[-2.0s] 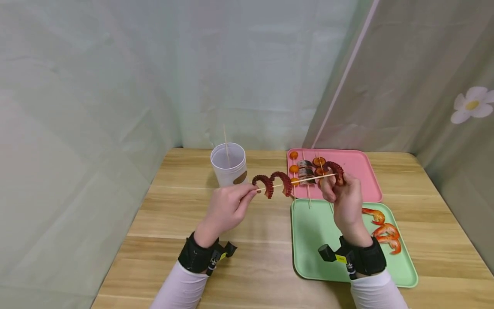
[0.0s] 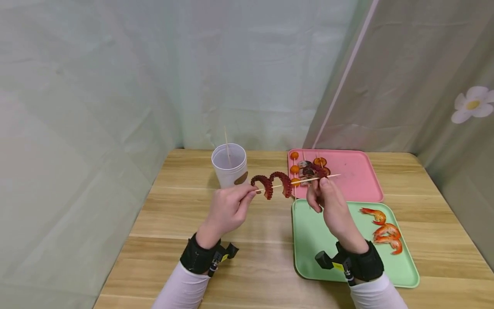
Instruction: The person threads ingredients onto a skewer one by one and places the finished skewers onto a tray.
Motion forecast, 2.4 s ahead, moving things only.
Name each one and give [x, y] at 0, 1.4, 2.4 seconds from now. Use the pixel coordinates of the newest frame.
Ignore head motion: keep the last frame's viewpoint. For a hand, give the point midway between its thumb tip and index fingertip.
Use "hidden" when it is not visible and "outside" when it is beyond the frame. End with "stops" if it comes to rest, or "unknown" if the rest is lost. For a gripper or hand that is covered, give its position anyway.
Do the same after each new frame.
dark red octopus tentacle piece: [318, 170] [306, 178] [306, 169]
right hand: [312, 189] [302, 190] [310, 182]

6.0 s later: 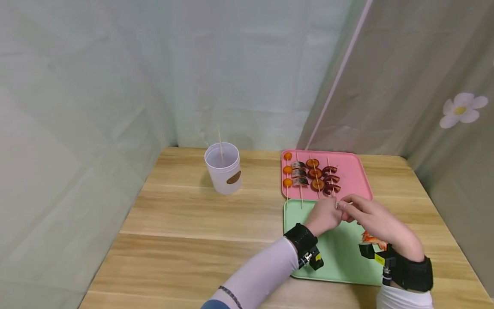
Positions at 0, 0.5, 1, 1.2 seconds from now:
left hand: [334, 209] [333, 211] [314, 196] [294, 191]
right hand: [331, 206] [334, 198] [321, 194] [307, 189]

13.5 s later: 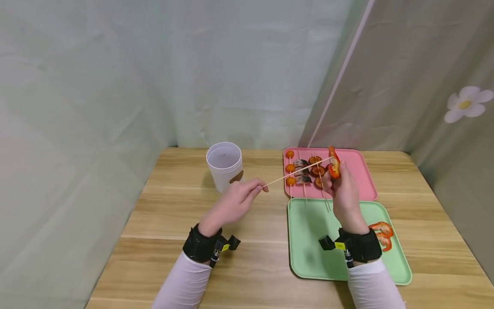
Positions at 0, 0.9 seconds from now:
orange shrimp: [334, 164] [316, 170]
right hand: [328, 168] [312, 175]

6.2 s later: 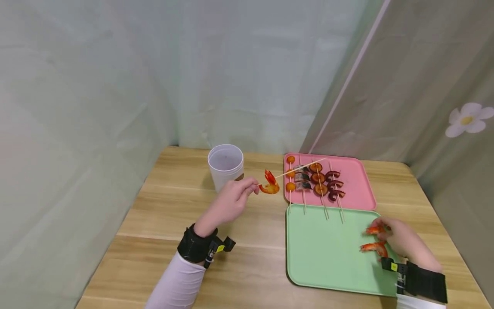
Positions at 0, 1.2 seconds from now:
orange shrimp: [377, 229] [354, 184]
right hand: [367, 232] [348, 180]

